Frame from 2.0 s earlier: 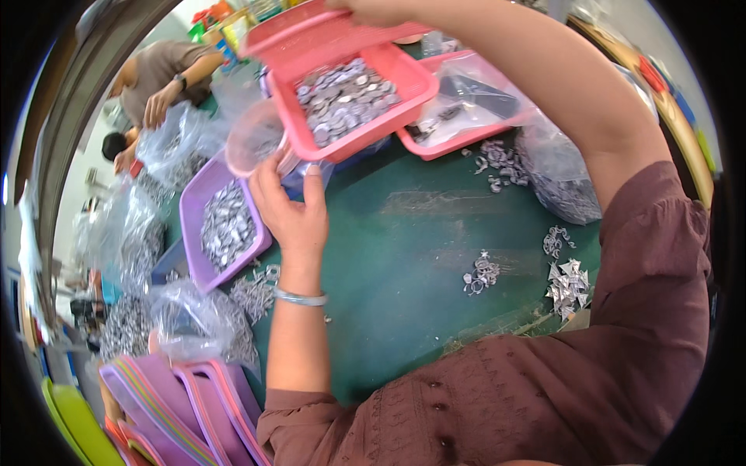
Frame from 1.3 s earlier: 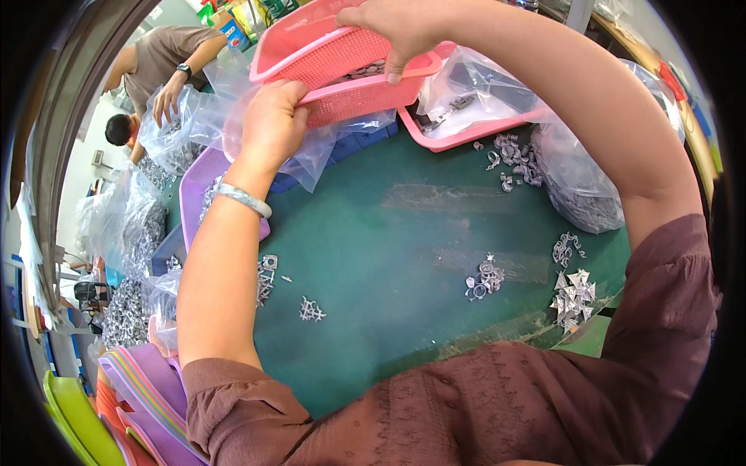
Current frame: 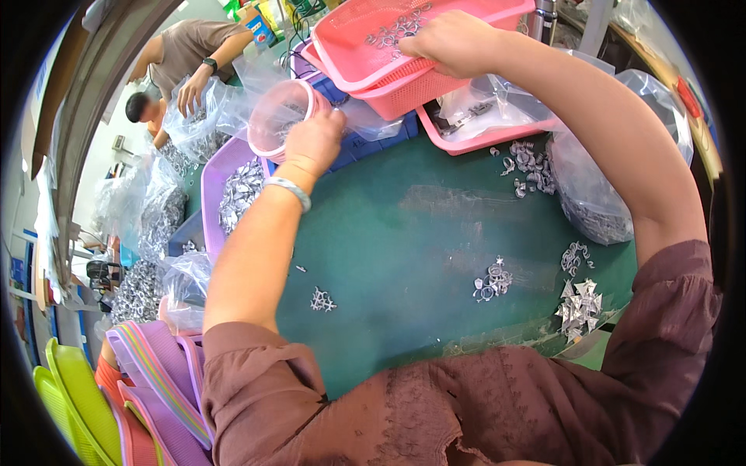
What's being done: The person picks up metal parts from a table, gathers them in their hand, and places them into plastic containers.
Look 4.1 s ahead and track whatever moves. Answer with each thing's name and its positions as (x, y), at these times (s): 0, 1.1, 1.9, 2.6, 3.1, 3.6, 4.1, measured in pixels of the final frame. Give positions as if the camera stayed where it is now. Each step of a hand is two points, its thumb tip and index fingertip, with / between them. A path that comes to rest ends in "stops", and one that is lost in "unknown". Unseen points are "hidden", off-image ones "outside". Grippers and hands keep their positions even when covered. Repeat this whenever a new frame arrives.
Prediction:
pink basket with a few small metal parts: (414, 41) (405, 22) (408, 21) (413, 26) (416, 35) (423, 29) (424, 35)
pink basket of metal discs: (408, 93) (427, 80) (433, 77) (406, 100) stops
clear plastic bag with a few metal parts: (367, 120) hidden hidden (174, 117) (274, 119) (305, 92) (322, 81)
right hand: (441, 60)/(422, 53) (427, 71)/(400, 51) (411, 62)/(399, 52) (425, 72)/(397, 59) (431, 74)/(401, 60) (432, 75)/(400, 60) (439, 78)/(406, 60)

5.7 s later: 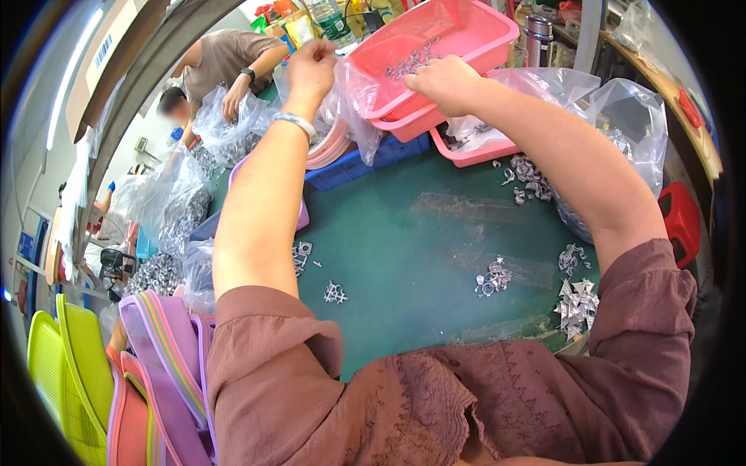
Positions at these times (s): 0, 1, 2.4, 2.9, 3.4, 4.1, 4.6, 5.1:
pink basket with a few small metal parts: (431, 56) (431, 54) (397, 94) (380, 110) stops
pink basket of metal discs: (417, 119) (418, 116) (417, 125) (407, 146) stops
clear plastic bag with a few metal parts: (356, 105) (348, 105) (318, 132) stops
handful of metal rings: (493, 277) (493, 277) (493, 277) (493, 277) (488, 274) (497, 273) (443, 293) (451, 305)
left hand: (331, 55)/(333, 47) (315, 80)/(330, 72) (359, 172)/(350, 163) (362, 259)/(350, 241) (376, 334)/(369, 316) (449, 283)/(460, 282) (436, 268)/(449, 267) (450, 279)/(461, 280)
right hand: (442, 93)/(424, 86) (442, 90)/(423, 83) (426, 96)/(406, 59) (519, 249)/(504, 219) (496, 279)/(483, 255) (492, 277)/(486, 274) (471, 253)/(459, 246) (517, 246)/(505, 238)

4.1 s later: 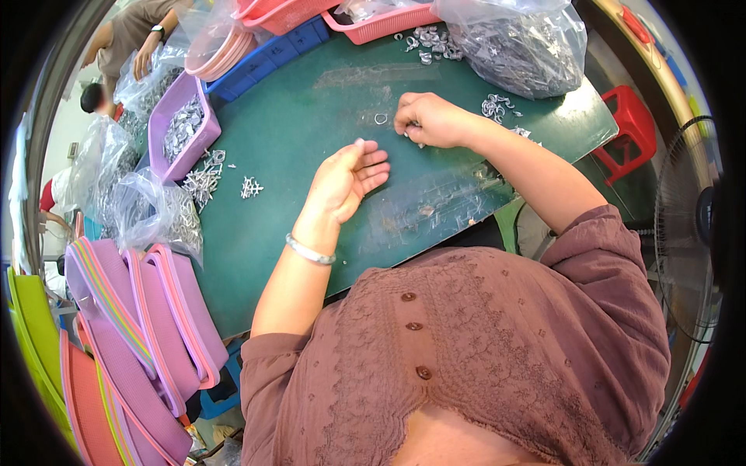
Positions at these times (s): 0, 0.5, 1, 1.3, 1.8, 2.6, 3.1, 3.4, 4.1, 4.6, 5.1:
handful of metal rings: (411, 126) (357, 156) (367, 167) (366, 168) (359, 168) (368, 162) (348, 164) (338, 173) (269, 206) (251, 244) (237, 352)
left hand: (358, 140)/(375, 145) (344, 133)/(360, 132) (361, 142)/(376, 142) (359, 143)/(374, 145) (350, 143)/(369, 143) (337, 135)/(373, 122) (315, 146)/(350, 120) (311, 147)/(348, 124) (248, 189)/(259, 168) (236, 224)/(244, 218) (221, 335)/(222, 324)
right hand: (409, 134)/(402, 132) (381, 116)/(368, 112) (432, 104)/(418, 100) (426, 116)/(419, 114) (427, 148)/(419, 143) (408, 122)/(397, 114) (371, 155)/(361, 140) (356, 166)/(344, 153) (344, 186)/(333, 170) (373, 172)/(366, 159) (417, 179)/(412, 169)

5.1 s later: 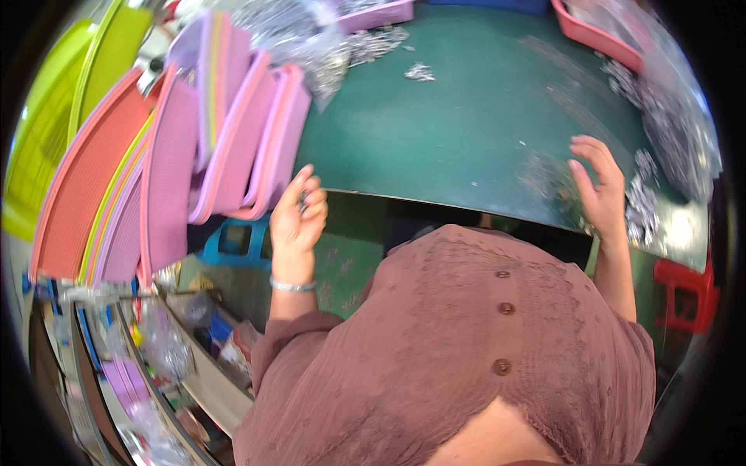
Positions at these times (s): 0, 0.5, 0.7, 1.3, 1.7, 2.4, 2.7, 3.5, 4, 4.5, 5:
handful of metal rings: (303, 203) (336, 173) (337, 168) (344, 159) (419, 104) (411, 112) (408, 112) (352, 157) (366, 148) (365, 175) (259, 340)
left hand: (302, 176)/(309, 169) (338, 151)/(346, 145) (337, 141)/(347, 140) (332, 134)/(352, 124) (395, 87)/(422, 66) (383, 93)/(409, 71) (378, 92)/(407, 73) (340, 135)/(358, 132) (362, 126)/(371, 128) (362, 146)/(373, 150) (246, 319)/(252, 319)
right hand: (577, 164)/(579, 152) (599, 190)/(603, 185) (603, 193)/(608, 187) (595, 193)/(601, 185) (600, 192)/(604, 185) (602, 192)/(605, 184) (588, 161)/(590, 149) (416, 110)/(413, 107) (388, 113)/(383, 108) (433, 106)/(429, 103) (335, 192)/(343, 194)

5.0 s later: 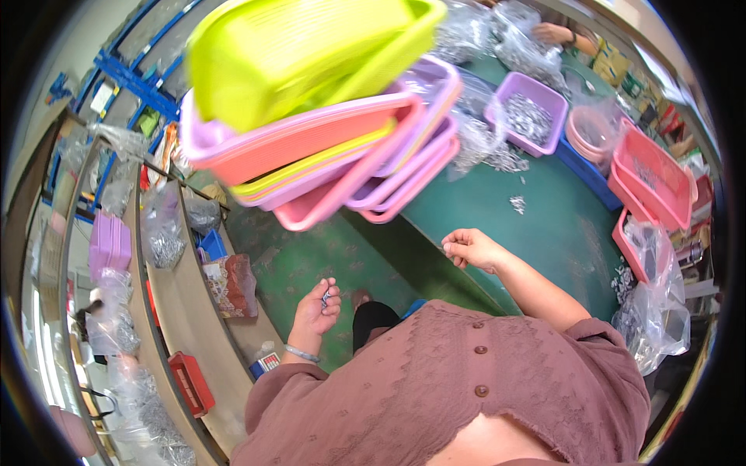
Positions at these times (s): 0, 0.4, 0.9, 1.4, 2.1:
handful of metal rings: (325, 299) (265, 290) (248, 267) (300, 208) (372, 138)
left hand: (323, 279)/(329, 282) (260, 276)/(266, 275) (250, 253)/(254, 253) (336, 162)/(339, 161) (375, 147)/(375, 132)
right hand: (446, 247)/(443, 247) (403, 204)/(400, 207) (411, 208)/(409, 212) (433, 245)/(433, 247) (385, 328)/(388, 332)

